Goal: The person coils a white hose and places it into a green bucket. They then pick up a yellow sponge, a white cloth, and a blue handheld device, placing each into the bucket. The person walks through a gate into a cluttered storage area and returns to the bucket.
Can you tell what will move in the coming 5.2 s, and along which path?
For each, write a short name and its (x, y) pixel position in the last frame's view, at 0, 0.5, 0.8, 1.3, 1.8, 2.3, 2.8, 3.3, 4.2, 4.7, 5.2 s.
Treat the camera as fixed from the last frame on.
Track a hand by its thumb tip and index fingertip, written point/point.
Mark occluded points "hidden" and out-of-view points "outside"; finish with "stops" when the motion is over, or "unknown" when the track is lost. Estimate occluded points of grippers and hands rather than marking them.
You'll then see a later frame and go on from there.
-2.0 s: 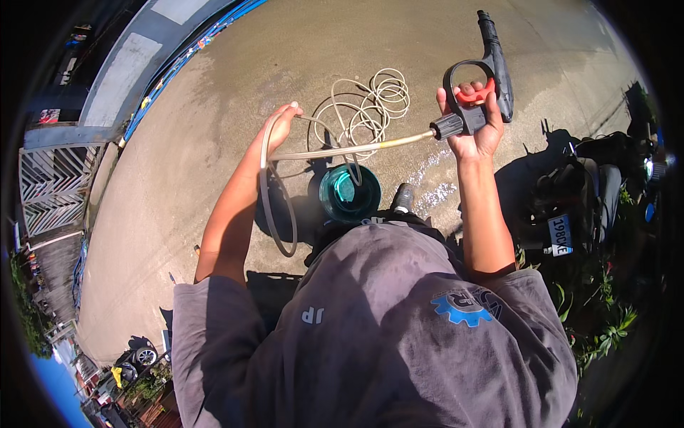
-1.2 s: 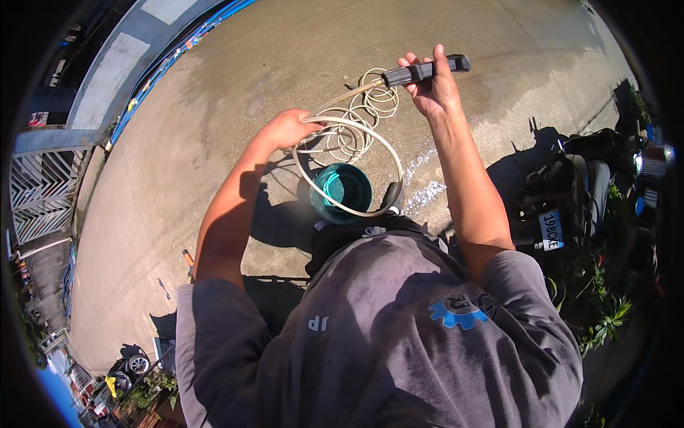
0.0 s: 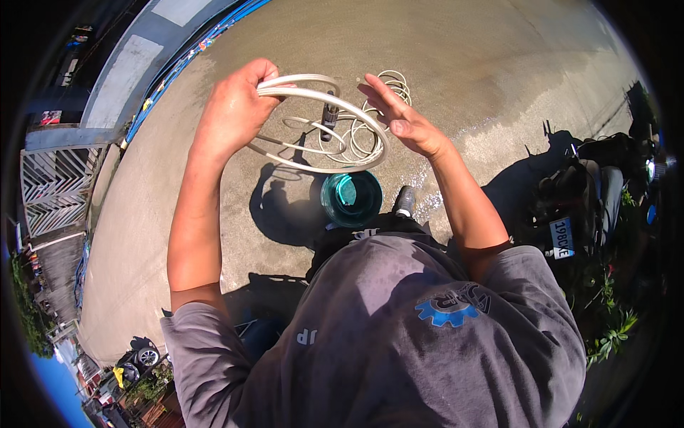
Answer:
white hose with black spray gun: (321, 123) (287, 123) (374, 102) (398, 124) (378, 87) (445, 66) (377, 137) (357, 92) (383, 113) (385, 100) (551, 102)
left hand: (280, 90)/(265, 88) (202, 104)/(205, 81) (358, 150)/(366, 132) (326, 79)/(330, 75) (312, 55)/(343, 55) (341, 102)/(347, 103) (409, 168)/(408, 159) (333, 119)/(327, 114) (347, 80)/(364, 86) (315, 157)/(322, 156) (371, 105)/(357, 89)
right hand: (394, 131)/(371, 80) (325, 95)/(327, 101) (428, 86)/(421, 78) (486, 119)/(495, 119) (464, 30)/(463, 24) (551, 7)/(555, 17) (389, 153)/(407, 132) (395, 96)/(403, 94) (412, 142)/(404, 152) (404, 96)/(404, 96) (601, 132)/(606, 115)

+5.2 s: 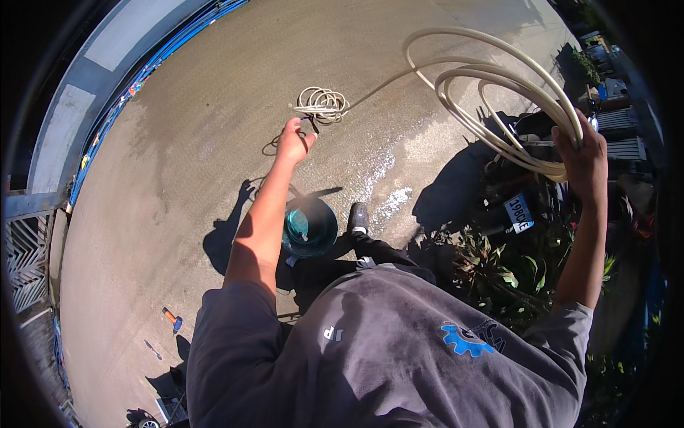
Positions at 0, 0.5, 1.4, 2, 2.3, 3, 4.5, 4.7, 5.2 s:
white hose with black spray gun: (502, 105) (582, 134) (544, 113) (580, 142) (592, 158) (385, 171) (441, 175) (464, 171) (519, 169)
left hand: (315, 134)/(297, 119) (348, 142)/(348, 135) (325, 181)/(324, 179) (352, 196)/(353, 192) (382, 189)/(383, 187) (416, 157)/(393, 144) (315, 100)/(307, 98) (335, 142)/(311, 146) (372, 158)/(373, 160)

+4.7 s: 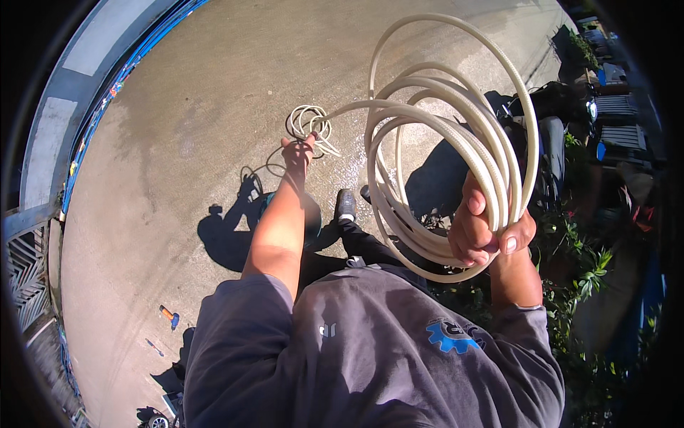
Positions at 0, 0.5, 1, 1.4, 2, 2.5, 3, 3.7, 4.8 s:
white hose with black spray gun: (447, 166) (511, 165) (362, 165) (344, 172) (348, 147) (537, 131) (583, 156) (425, 108) (391, 41)
left hand: (312, 132)/(288, 137) (352, 147)/(353, 148) (381, 160)/(371, 158) (327, 110)/(319, 101) (339, 171)/(331, 174) (318, 161)/(302, 156) (293, 113)/(295, 103) (142, 86)/(149, 78) (260, 200)/(272, 201)
right hand: (509, 253)/(470, 205) (568, 247)/(551, 184) (388, 156)/(362, 158) (356, 160)/(340, 147) (361, 139)/(340, 120) (650, 284)/(639, 174) (624, 220)/(611, 162) (435, 98)/(422, 84) (385, 43)/(388, 24)

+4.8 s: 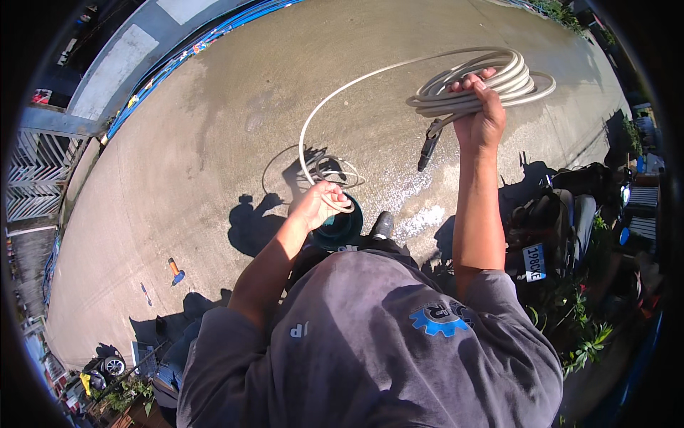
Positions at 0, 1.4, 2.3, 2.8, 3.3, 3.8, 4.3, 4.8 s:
white hose with black spray gun: (478, 88) (337, 185) (517, 107) (527, 154) (440, 185) (428, 192) (526, 191) (490, 180)
left hand: (328, 183)/(337, 188) (330, 159)/(330, 172) (380, 207)/(381, 202) (290, 90)/(314, 88) (434, 224)/(425, 222) (416, 240)/(416, 226) (269, 110)/(272, 109) (459, 206)/(424, 217)
right hand: (478, 87)/(482, 74) (334, 205)/(328, 190) (588, 131)/(548, 84) (572, 183)/(554, 141) (466, 174)/(451, 156) (458, 189)/(438, 166) (569, 240)/(562, 186) (506, 185)/(500, 149)

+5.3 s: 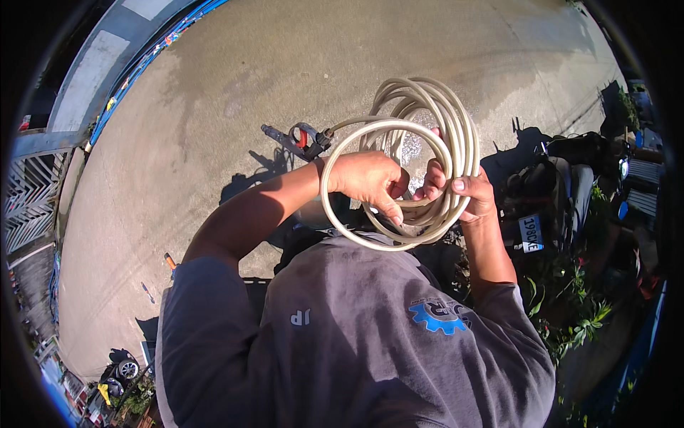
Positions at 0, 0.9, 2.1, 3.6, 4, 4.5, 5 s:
white hose with black spray gun: (415, 163) (516, 177) (457, 155) (418, 175) (414, 171) (363, 170) (301, 192)
left hand: (400, 220)/(384, 198) (362, 166)/(365, 161) (394, 37)/(371, 76) (317, 211)/(331, 210) (328, 151)/(323, 157) (330, 160)/(356, 169) (282, 219)/(292, 208)
right hand: (460, 184)/(434, 129) (570, 248)/(563, 184) (486, 168)/(479, 131) (452, 215)/(435, 158) (418, 199)/(413, 166) (336, 204)/(351, 172) (296, 244)/(296, 216)

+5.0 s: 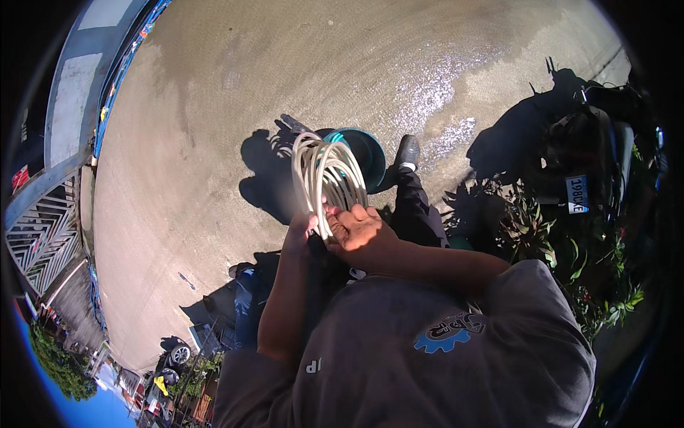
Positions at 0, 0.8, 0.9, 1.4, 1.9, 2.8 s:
white hose with black spray gun: (329, 180) (321, 236) (320, 238) (334, 208) (346, 183) (351, 160)
left hand: (311, 217)/(321, 195) (325, 318)/(327, 278) (326, 325)/(331, 293) (350, 290)/(353, 266) (344, 199)/(352, 194) (365, 193)/(356, 180)
right hand: (333, 248)/(328, 215) (344, 308)/(343, 299) (344, 312)/(345, 305) (342, 213)/(350, 186) (344, 154)/(346, 143) (345, 192)/(362, 167)

